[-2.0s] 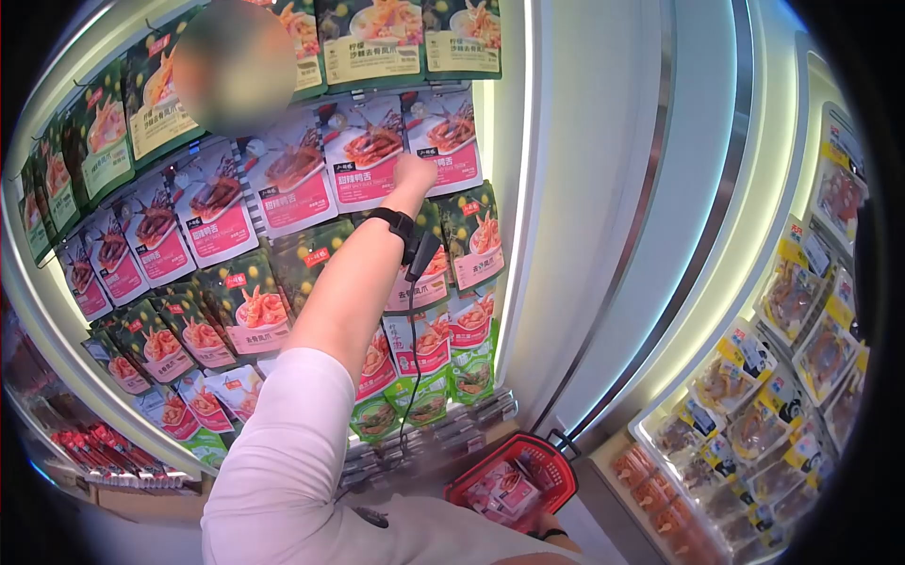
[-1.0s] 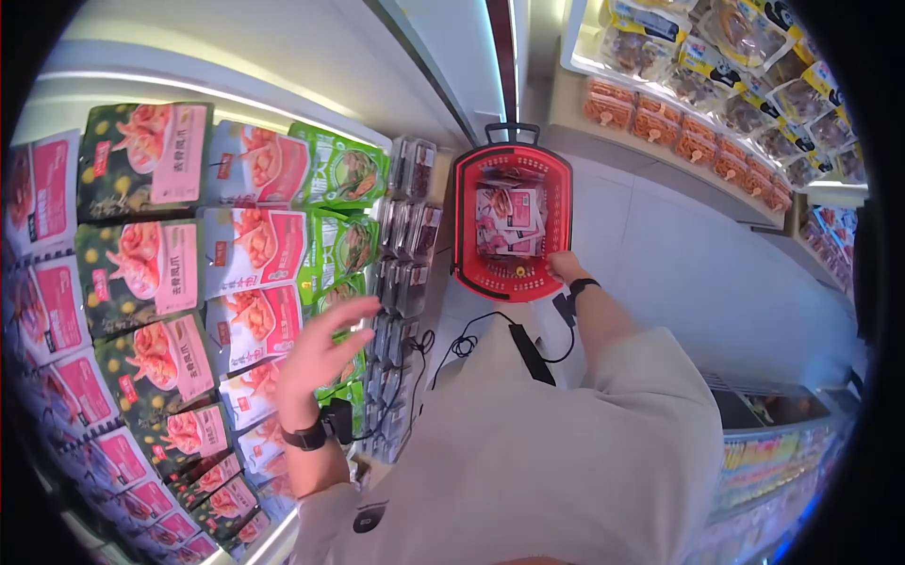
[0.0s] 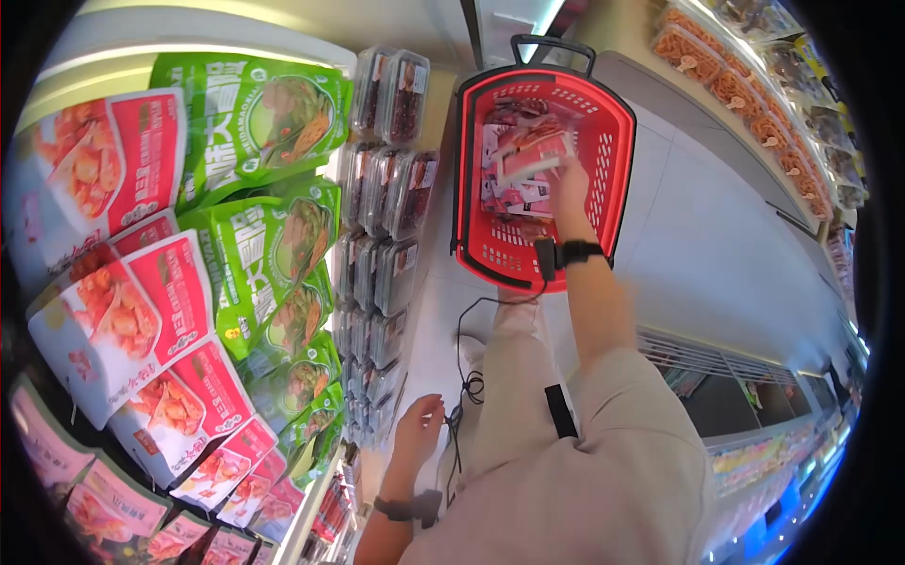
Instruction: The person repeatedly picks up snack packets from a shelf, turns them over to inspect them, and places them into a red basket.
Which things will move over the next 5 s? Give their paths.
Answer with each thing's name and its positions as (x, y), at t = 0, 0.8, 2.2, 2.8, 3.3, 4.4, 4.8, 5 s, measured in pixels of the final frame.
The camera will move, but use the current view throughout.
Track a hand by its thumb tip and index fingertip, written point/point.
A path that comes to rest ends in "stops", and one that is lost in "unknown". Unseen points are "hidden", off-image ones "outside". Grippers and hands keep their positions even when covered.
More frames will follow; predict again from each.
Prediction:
pink and white duck tongue snack packet: (534, 155) outside hidden hidden hidden hidden hidden hidden
left hand: (441, 410)/(437, 398) outside outside outside outside outside (397, 524)/(397, 495) (436, 461)/(436, 437)
right hand: (566, 158)/(558, 159) outside unknown

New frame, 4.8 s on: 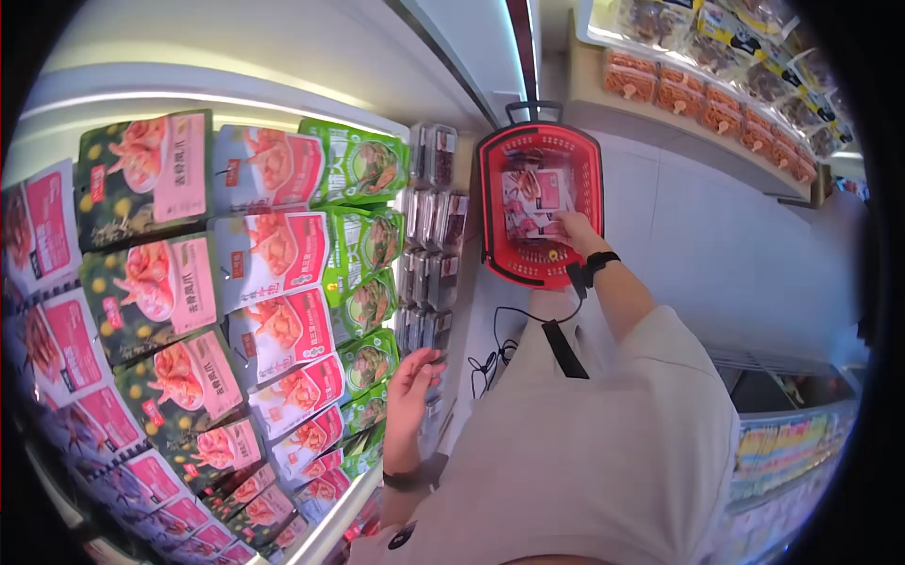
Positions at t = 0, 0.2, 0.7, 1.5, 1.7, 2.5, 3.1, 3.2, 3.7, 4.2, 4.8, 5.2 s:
pink and white duck tongue snack packet: (534, 191) (534, 191) (535, 191) (405, 306) (334, 475) (251, 539) (105, 477) (107, 472) (93, 433) stops
left hand: (426, 366)/(429, 349) (458, 346)/(459, 334) (479, 356)/(481, 351) (411, 438)/(403, 419) (336, 536)/(323, 507) outside/(268, 557) (306, 539)/(283, 527) (310, 536)/(288, 524) (327, 535)/(306, 525) (343, 533)/(321, 523) (345, 499)/(326, 483) (394, 402)/(387, 382)
right hand: (556, 213)/(553, 218) (571, 211)/(569, 215) (554, 199)/(560, 204) (448, 346)/(435, 325) (374, 495)/(368, 496) (241, 557)/(239, 548) (83, 485)/(90, 479) (83, 478)/(91, 472) (73, 428)/(81, 422) (84, 426)/(86, 405) (183, 361)/(193, 353) (538, 221)/(538, 227)

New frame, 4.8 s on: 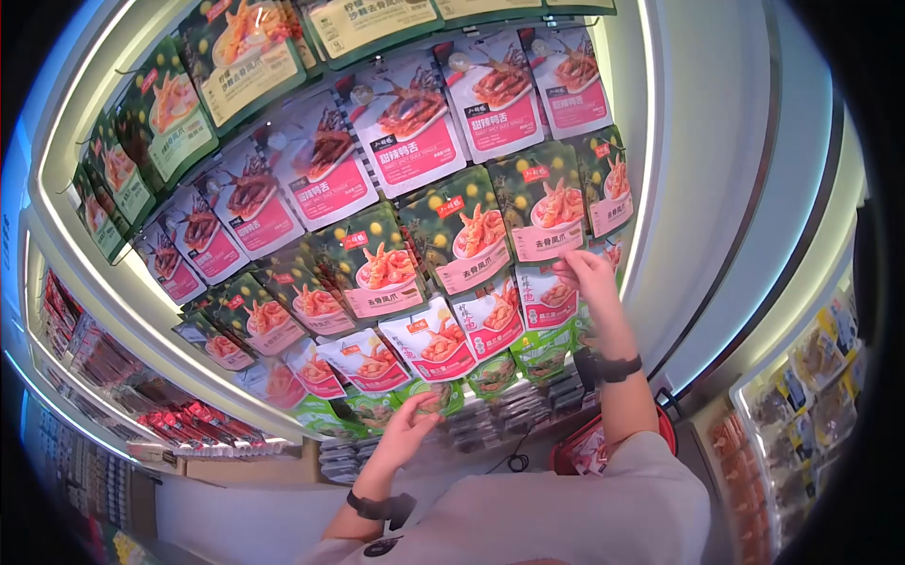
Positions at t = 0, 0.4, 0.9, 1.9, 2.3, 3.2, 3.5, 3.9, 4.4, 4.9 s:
pink and white duck tongue snack packet: hidden (608, 455) (608, 455) (583, 377) (457, 365) (291, 192) (307, 186) (310, 169) stops
left hand: (436, 418)/(435, 395) (524, 420)/(525, 409) (545, 446)/(542, 444) (522, 412)/(524, 390) (440, 403)/(448, 391) (335, 389)/(340, 372) (340, 401)/(345, 384) (346, 409)/(349, 393) (348, 414)/(352, 399) (350, 426)/(356, 410)
right hand: (569, 256)/(561, 260) (622, 451)/(616, 455) (642, 436)/(646, 433) (612, 401)/(603, 396) (515, 384)/(500, 378) (313, 161)/(313, 165) (327, 158)/(325, 165) (324, 145)/(324, 156) (332, 146)/(332, 153) (328, 168)/(345, 164)

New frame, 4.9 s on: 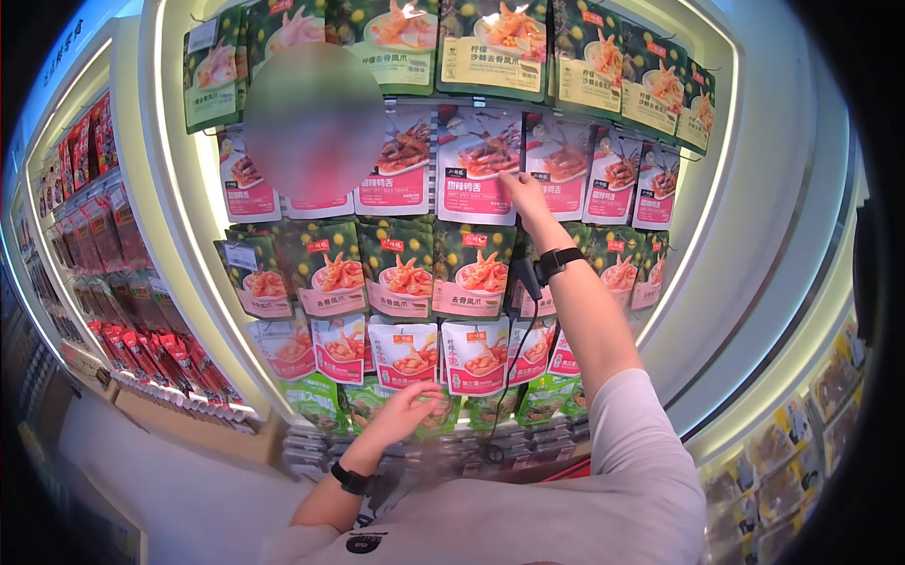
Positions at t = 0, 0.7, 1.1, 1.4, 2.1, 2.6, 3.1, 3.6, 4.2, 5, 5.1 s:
pink and white duck tongue snack packet: hidden hidden (564, 510) (564, 510) (579, 498) (585, 415) (391, 398) (380, 216) (394, 170) (396, 161) (396, 160)
left hand: (436, 403)/(440, 389) (525, 442)/(531, 434) (556, 466)/(555, 464) (539, 485)/(534, 486) (547, 484)/(543, 483) (525, 442)/(522, 429) (368, 408)/(380, 400) (301, 374)/(299, 342) (287, 413)/(283, 385) (293, 413)/(288, 391) (294, 414)/(289, 391)
right hand: (502, 172)/(505, 176) (612, 467)/(607, 468) (577, 529)/(574, 527) (566, 524)/(566, 533) (583, 511)/(580, 516) (588, 438)/(589, 443) (414, 444)/(418, 425) (417, 209)/(403, 203) (423, 153)/(417, 154) (417, 154)/(426, 158) (415, 158)/(430, 158)

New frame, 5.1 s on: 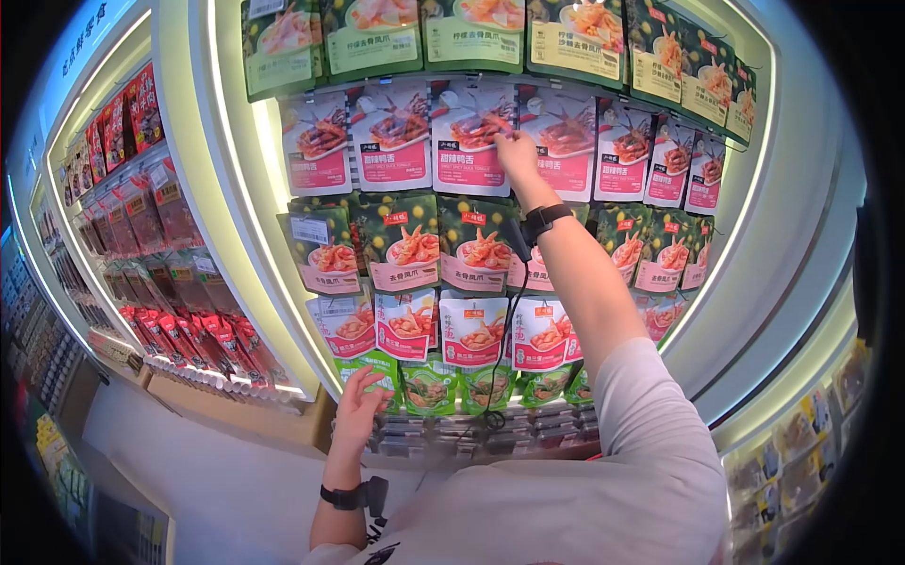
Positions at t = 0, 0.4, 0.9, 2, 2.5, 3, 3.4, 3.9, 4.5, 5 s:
pink and white duck tongue snack packet: hidden hidden (609, 480) (590, 491) (629, 474) (665, 365) (588, 339) (428, 344) (403, 240) (379, 148)
left hand: (379, 391)/(371, 368) (407, 401)/(408, 385) (534, 430)/(535, 433) (551, 505)/(543, 510) (592, 490)/(585, 494) (654, 373)/(654, 374) (584, 353)/(583, 338) (409, 372)/(414, 352) (382, 392)/(354, 335) (320, 348)/(305, 306)
right hand: (497, 134)/(508, 135) (583, 301)/(578, 306) (594, 534)/(594, 534) (597, 501)/(595, 510) (630, 478)/(630, 482) (688, 390)/(682, 382) (626, 390)/(617, 380) (477, 416)/(504, 388) (419, 300)/(422, 285) (385, 192)/(388, 187)

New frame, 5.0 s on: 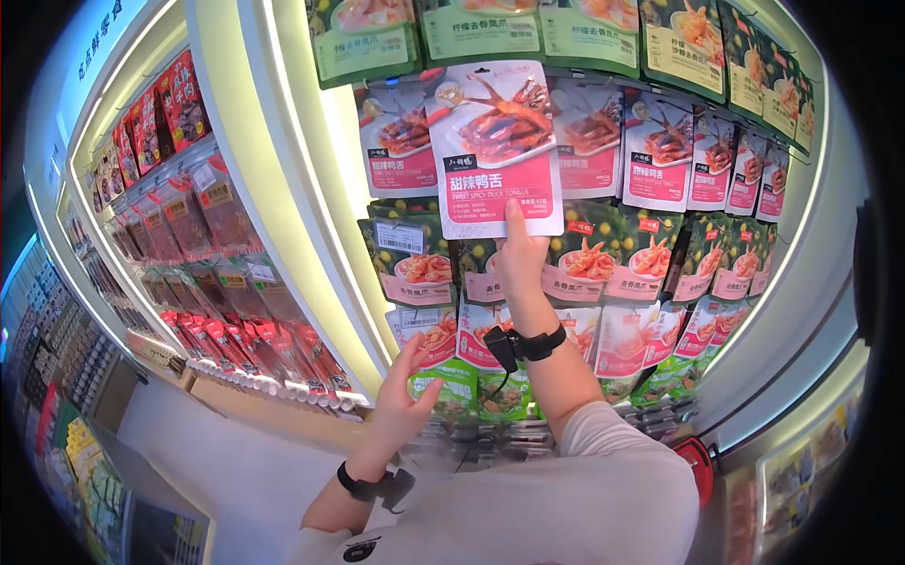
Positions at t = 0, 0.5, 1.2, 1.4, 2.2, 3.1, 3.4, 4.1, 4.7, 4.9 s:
left hand: (437, 383)/(417, 335) (424, 372)/(406, 328) (428, 367)/(414, 324) (430, 368)/(418, 326) (421, 390)/(406, 349) (520, 529)/(525, 502) (511, 483)/(507, 478) (611, 507)/(604, 507) (623, 511)/(619, 515) (617, 506)/(611, 511)
right hand: (513, 204)/(512, 197) (513, 200)/(517, 188) (540, 189)/(540, 182) (531, 171)/(535, 164) (519, 161)/(531, 158) (623, 507)/(626, 505) (635, 544)/(629, 548) (663, 526)/(659, 529) (652, 491)/(653, 494) (661, 481)/(660, 482)

